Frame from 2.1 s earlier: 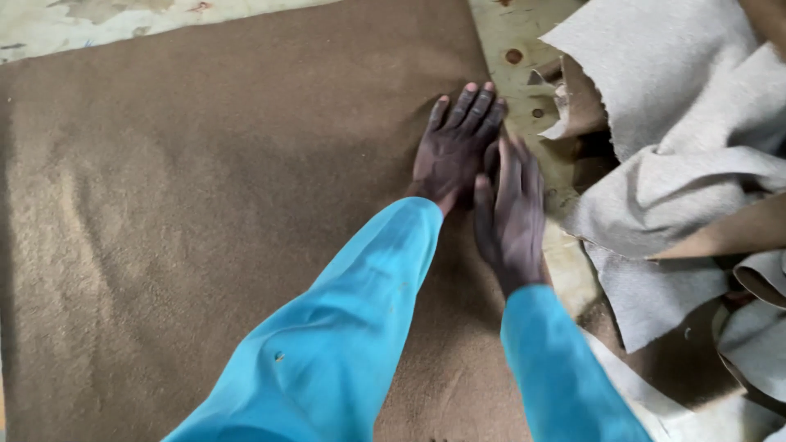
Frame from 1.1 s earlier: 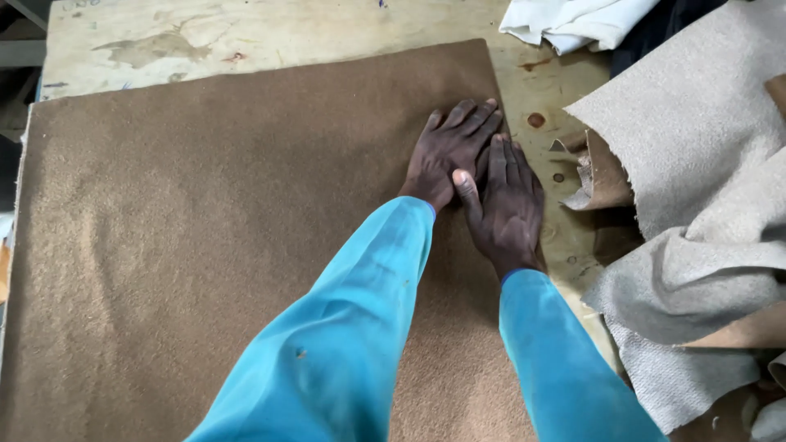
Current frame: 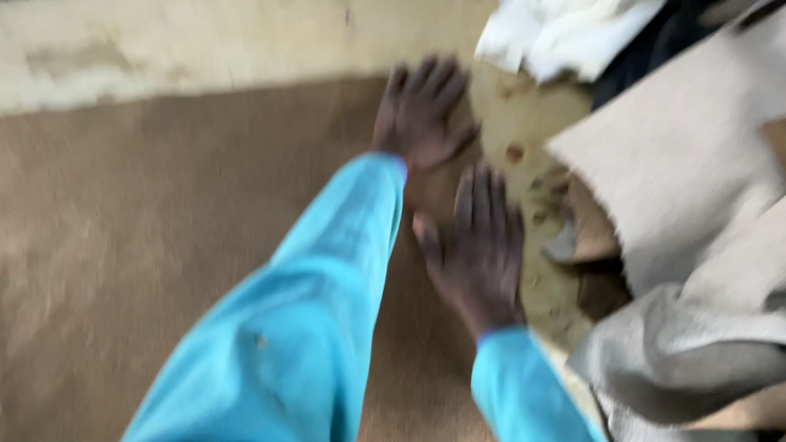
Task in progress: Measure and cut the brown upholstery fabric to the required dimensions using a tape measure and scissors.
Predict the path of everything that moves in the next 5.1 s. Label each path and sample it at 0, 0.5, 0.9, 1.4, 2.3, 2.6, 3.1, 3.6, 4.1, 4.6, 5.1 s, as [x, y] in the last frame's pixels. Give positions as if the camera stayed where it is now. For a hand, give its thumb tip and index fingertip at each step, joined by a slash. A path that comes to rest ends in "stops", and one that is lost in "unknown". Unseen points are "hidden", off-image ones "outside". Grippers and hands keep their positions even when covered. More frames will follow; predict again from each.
left hand: [482, 116]/[472, 57] [496, 155]/[481, 98] [513, 209]/[495, 133] [555, 392]/[546, 304] outside outside outside outside outside outside outside
right hand: [423, 200]/[474, 151] [442, 157]/[480, 102] [471, 337]/[543, 292] outside outside outside outside outside outside outside outside

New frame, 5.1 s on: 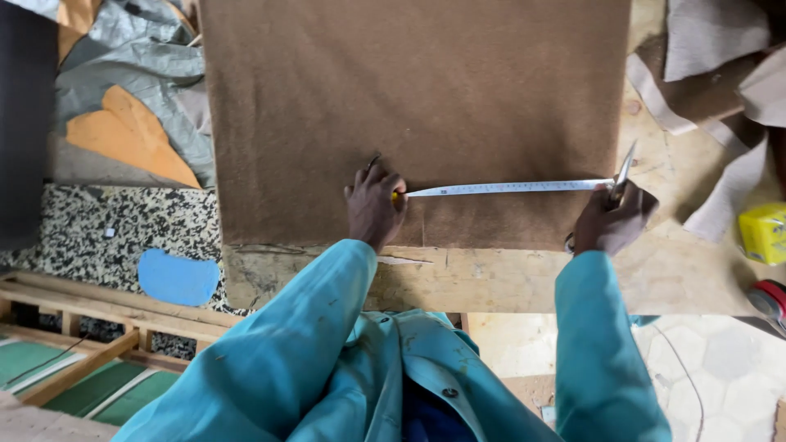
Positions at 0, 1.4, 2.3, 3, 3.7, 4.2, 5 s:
yellow tape measure: [394, 196] [376, 204] [389, 223] [372, 226] [394, 196] [397, 205] [397, 227]
black-handled scissors: [617, 190] [503, 280] [439, 305] [432, 292] [432, 291] [431, 295] [435, 302]
left hand: [403, 196]/[400, 194] [396, 202]/[393, 201] [396, 225]/[394, 226] [393, 213]/[392, 214] [401, 195]/[400, 197] [405, 205]/[400, 206] [404, 229]/[400, 231]
right hand: [603, 189]/[608, 183] [479, 314]/[490, 301] [428, 324]/[434, 324] [422, 314]/[432, 314] [418, 315]/[430, 317] [421, 320]/[428, 322] [428, 328]/[432, 330]

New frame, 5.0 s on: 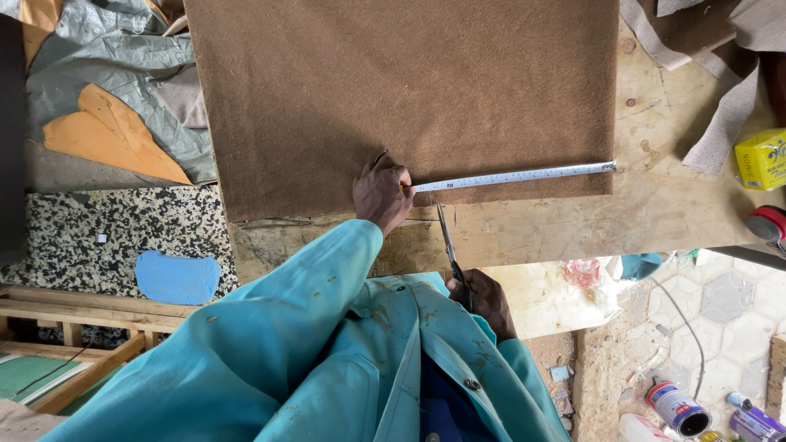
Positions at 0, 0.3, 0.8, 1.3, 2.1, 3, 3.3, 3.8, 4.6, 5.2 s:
yellow tape measure: [404, 188] [405, 189] [403, 189] [404, 189] [390, 166] [396, 140] [403, 137] [401, 137] [403, 137] [401, 115]
black-handled scissors: [451, 255] [450, 254] [449, 251] [448, 251] [440, 218] [437, 198] [436, 201] [437, 205] [436, 196] [435, 174]
left hand: [411, 189]/[407, 191] [412, 190]/[407, 192] [413, 190]/[408, 192] [413, 190]/[408, 192] [403, 151]/[401, 153] [404, 137]/[403, 139] [412, 137]/[409, 139] [412, 137]/[407, 138] [414, 135]/[409, 136] [411, 114]/[406, 116]
right hand: [446, 281]/[449, 285] [445, 282]/[448, 286] [443, 280]/[448, 284] [443, 280]/[449, 283] [428, 240]/[436, 251] [424, 222]/[434, 232] [423, 224]/[433, 233] [426, 227]/[435, 236] [425, 215]/[434, 229] [422, 194]/[434, 208]

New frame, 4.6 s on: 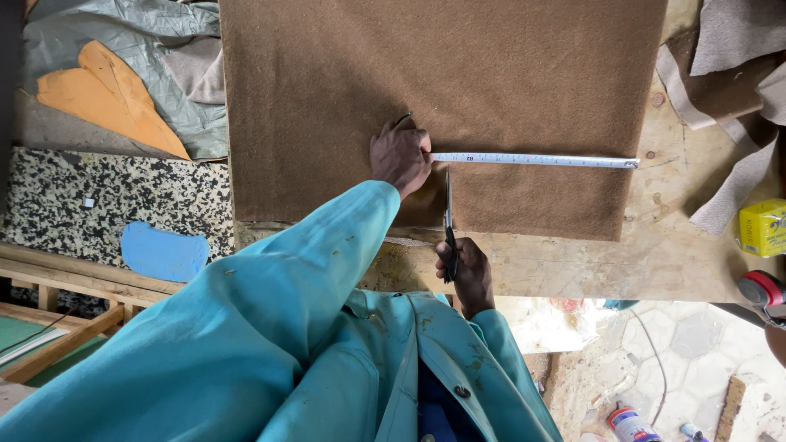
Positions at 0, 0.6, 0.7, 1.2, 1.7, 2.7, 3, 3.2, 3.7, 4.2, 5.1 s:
yellow tape measure: [421, 156] [422, 133] [422, 127] [423, 110] [424, 107] [427, 96] [426, 87] [424, 79] [427, 70] [426, 58] [426, 45]
black-handled scissors: [448, 222] [450, 200] [451, 200] [450, 186] [449, 175] [452, 164] [451, 153] [451, 147] [451, 133] [453, 118] [452, 107]
left hand: [433, 156]/[428, 156] [433, 134]/[428, 135] [432, 128]/[427, 129] [434, 110]/[429, 110] [432, 106]/[432, 104] [437, 95]/[432, 96] [437, 86]/[432, 87] [432, 78]/[433, 76] [432, 65]/[435, 66] [431, 54]/[435, 55] [431, 39]/[436, 40]
right hand: [436, 241]/[441, 253] [436, 220]/[444, 233] [433, 219]/[443, 232] [433, 204]/[444, 217] [436, 195]/[444, 210] [436, 181]/[442, 196] [433, 170]/[441, 186] [439, 166]/[445, 180] [438, 150]/[443, 167] [441, 135]/[448, 155] [439, 127]/[449, 145]

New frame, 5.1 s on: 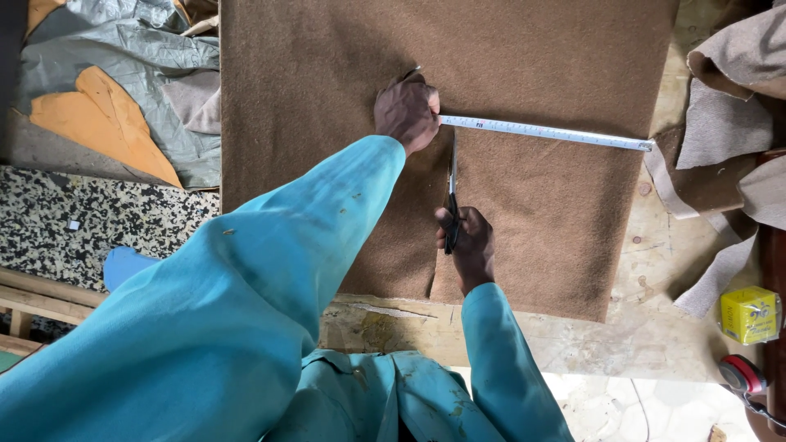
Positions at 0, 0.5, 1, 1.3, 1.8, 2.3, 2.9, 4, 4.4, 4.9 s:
yellow tape measure: [429, 119] [425, 116] [425, 116] [427, 115] [428, 110] [429, 108] [431, 98] [434, 81] [436, 70] [435, 59]
black-handled scissors: [452, 190] [451, 192] [452, 191] [454, 183] [453, 177] [453, 175] [455, 167] [461, 143] [462, 130] [463, 119]
left hand: [434, 114]/[439, 116] [432, 112]/[435, 112] [435, 113]/[435, 111] [431, 110]/[436, 111] [429, 105]/[437, 105] [431, 104]/[439, 104] [426, 93]/[441, 94] [431, 69]/[445, 72] [431, 59]/[447, 61] [429, 45]/[448, 45]
right hand: [438, 210]/[447, 225] [437, 211]/[446, 225] [438, 211]/[444, 224] [439, 201]/[447, 217] [437, 195]/[446, 210] [436, 193]/[446, 207] [440, 185]/[451, 200] [444, 160]/[456, 178] [448, 147]/[459, 167] [450, 135]/[458, 153]

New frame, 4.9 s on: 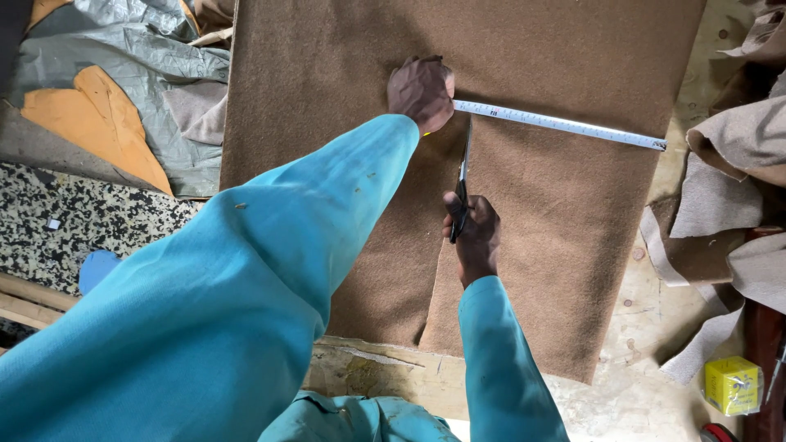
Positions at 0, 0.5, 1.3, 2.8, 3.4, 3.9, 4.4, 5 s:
yellow tape measure: [440, 110] [443, 99] [448, 84] [452, 50] [453, 35] [456, 29] [456, 21] [459, 9]
black-handled scissors: [463, 177] [466, 164] [471, 146] [476, 113] [477, 101] [479, 91] [481, 81] [483, 72]
left hand: [434, 97]/[453, 99] [440, 84]/[455, 91] [443, 71]/[460, 73] [450, 33]/[466, 38] [457, 22]/[468, 23] [461, 15]/[469, 16] [458, 7]/[470, 8] outside
right hand: [449, 193]/[455, 208] [451, 180]/[457, 195] [458, 160]/[462, 179] [462, 124]/[465, 148] [461, 113]/[464, 133] [463, 103]/[471, 129] [466, 91]/[474, 118] [467, 82]/[475, 110]

